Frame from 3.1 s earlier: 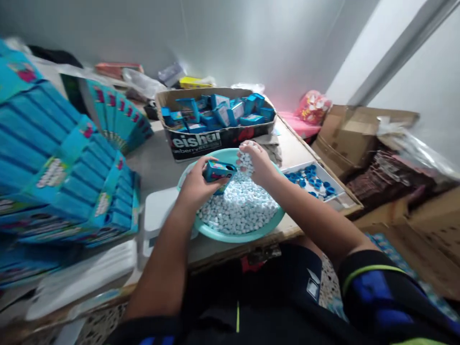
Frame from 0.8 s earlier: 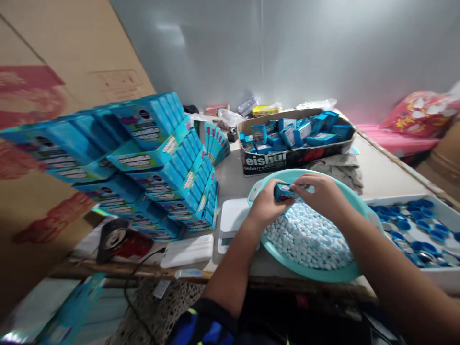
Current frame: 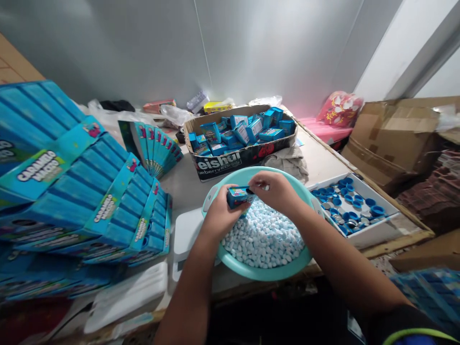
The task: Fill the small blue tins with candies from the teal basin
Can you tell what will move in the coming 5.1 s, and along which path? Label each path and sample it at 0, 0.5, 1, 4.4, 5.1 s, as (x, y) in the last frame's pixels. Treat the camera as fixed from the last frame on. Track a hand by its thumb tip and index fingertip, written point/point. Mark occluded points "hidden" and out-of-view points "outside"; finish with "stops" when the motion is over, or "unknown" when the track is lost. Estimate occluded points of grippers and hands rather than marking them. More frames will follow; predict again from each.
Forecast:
small blue candy tin: (238, 197) (239, 199) (240, 198) (249, 206) (243, 202)
handful of pale blue candies: (263, 187) (254, 192) hidden hidden hidden
left hand: (250, 204)/(239, 190) (251, 203)/(237, 188) (251, 203)/(238, 189) (259, 216)/(252, 200) (255, 213)/(245, 195)
right hand: (254, 189)/(250, 190) (256, 193)/(243, 183) (266, 179)/(255, 161) unknown

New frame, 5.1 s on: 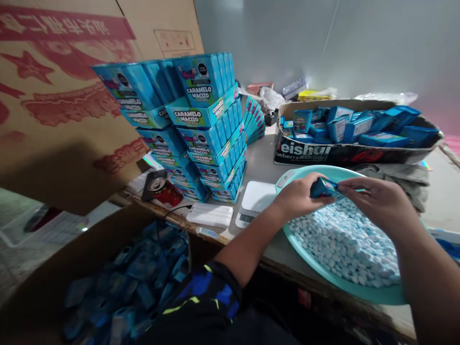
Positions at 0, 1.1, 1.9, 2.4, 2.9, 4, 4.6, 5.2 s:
small blue candy tin: (325, 189) (319, 187) (306, 160) (267, 166) (316, 166) (329, 189) stops
handful of pale blue candies: hidden hidden hidden hidden (348, 190) (369, 188) hidden hidden
left hand: (337, 204)/(329, 183) (333, 195)/(325, 179) (320, 168)/(300, 151) (279, 168)/(261, 159) (329, 175)/(317, 156) (344, 202)/(341, 185) (337, 200)/(333, 181) (334, 197)/(327, 179)
right hand: (340, 191)/(339, 190) (385, 157)/(342, 170) (308, 223)/(312, 200) (310, 222)/(311, 209) (338, 172)/(344, 178) (385, 150)/(356, 170) (342, 185)/(339, 181) (347, 184)/(347, 187)

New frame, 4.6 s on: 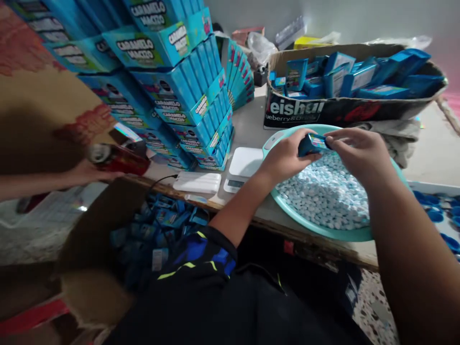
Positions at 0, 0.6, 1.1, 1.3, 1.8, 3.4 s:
small blue candy tin: (314, 145) (313, 144) (286, 122) (251, 128) (245, 145) (246, 147)
red drink can: (119, 158) hidden hidden hidden hidden (143, 157)
left hand: (320, 156)/(318, 137) (317, 154)/(312, 136) (293, 131)/(281, 113) (256, 128)/(240, 118) (251, 144)/(239, 134) (144, 162)/(116, 146)
right hand: (327, 141)/(324, 138) (332, 140)/(332, 144) (312, 159)/(314, 156) (302, 174)/(306, 170) (302, 176)/(306, 172) (304, 177)/(309, 181)

